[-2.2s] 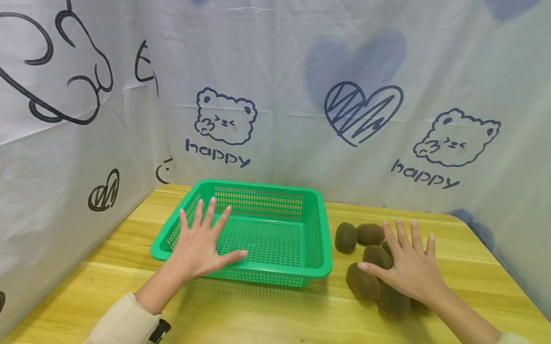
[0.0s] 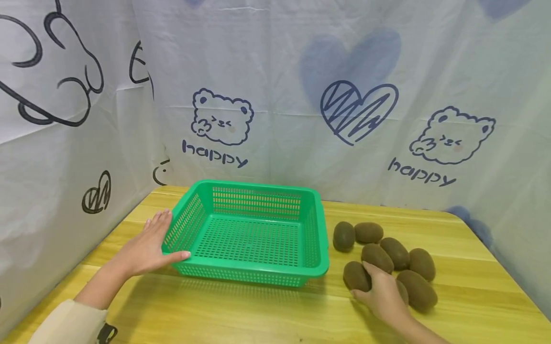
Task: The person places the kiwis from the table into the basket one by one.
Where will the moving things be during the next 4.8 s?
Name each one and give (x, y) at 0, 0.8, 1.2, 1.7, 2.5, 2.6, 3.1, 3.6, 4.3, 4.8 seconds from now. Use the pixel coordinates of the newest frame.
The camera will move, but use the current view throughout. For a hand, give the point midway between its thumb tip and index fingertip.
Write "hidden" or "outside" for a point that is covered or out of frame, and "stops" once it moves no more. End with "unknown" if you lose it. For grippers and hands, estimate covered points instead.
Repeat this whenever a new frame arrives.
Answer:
brown kiwi: (357, 278) (355, 273) (357, 260) (359, 243) (328, 227) (320, 225) (287, 225) (271, 239) (270, 256) (276, 253)
right hand: (351, 272) (349, 264) (350, 254) (353, 237) (321, 221) (314, 220) (284, 219) (268, 234) (268, 252) (273, 234)

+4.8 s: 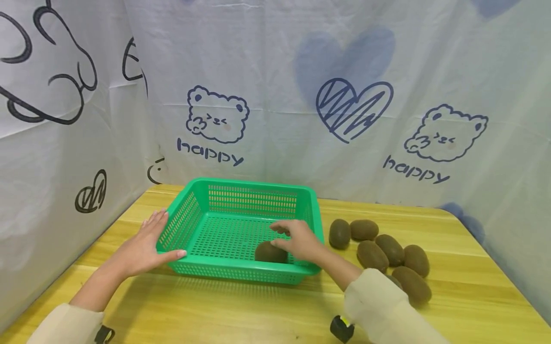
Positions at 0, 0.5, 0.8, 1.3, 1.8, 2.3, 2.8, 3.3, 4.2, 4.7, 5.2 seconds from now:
brown kiwi: (372, 257) (372, 257) (372, 257) (372, 257) (372, 257) (369, 256) (369, 256) (360, 258) (357, 251) (354, 239) (352, 229)
right hand: (269, 232) (285, 224) (297, 223) (333, 223) (355, 234) (363, 240) (362, 243) (355, 249) (352, 246) (350, 235) (348, 223)

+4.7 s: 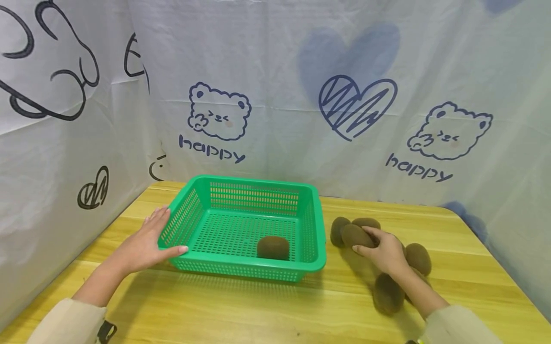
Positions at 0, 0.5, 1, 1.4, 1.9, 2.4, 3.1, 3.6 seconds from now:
brown kiwi: (356, 238) (354, 227) (345, 212) (324, 205) (295, 208) (281, 217) (281, 228) (288, 235)
right hand: (352, 233) (350, 221) (340, 208) (320, 203) (291, 204) (280, 214) (280, 225) (280, 213)

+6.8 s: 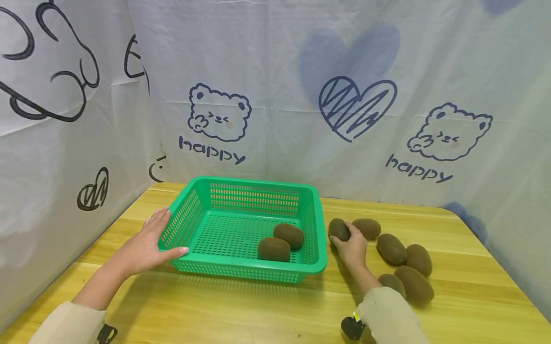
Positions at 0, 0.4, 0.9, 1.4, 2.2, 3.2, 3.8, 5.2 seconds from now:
brown kiwi: (339, 231) (340, 231) (345, 226) (346, 216) (338, 202) (293, 210) (262, 222) (242, 253)
right hand: (334, 226) (336, 227) (340, 221) (342, 213) (333, 198) (293, 207) (262, 217) (245, 236)

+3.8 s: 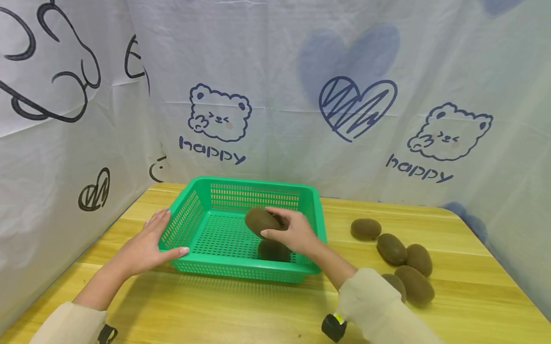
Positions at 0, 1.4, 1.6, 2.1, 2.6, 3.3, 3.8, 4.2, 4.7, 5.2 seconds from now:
brown kiwi: (263, 223) (243, 253) stops
right hand: (263, 218) (245, 236) (248, 229) (260, 220) (278, 222) (299, 232) (323, 240) (347, 255) (363, 278) (380, 282)

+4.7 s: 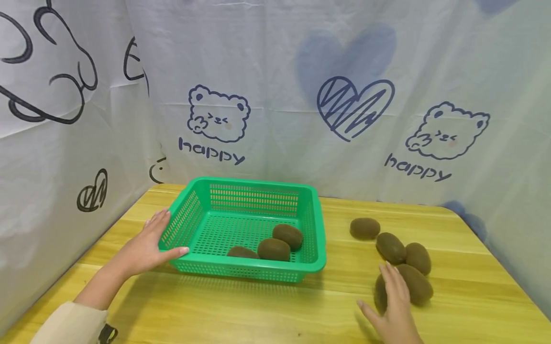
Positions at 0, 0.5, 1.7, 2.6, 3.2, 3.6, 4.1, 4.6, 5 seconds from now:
brown kiwi: (383, 293) (387, 293) (371, 288) (370, 271) (367, 248) (359, 242) (342, 228) (316, 222) (293, 217)
right hand: (362, 277) (379, 280) (362, 279) (363, 261) (359, 239) (352, 233) (335, 220) (310, 215) (288, 211)

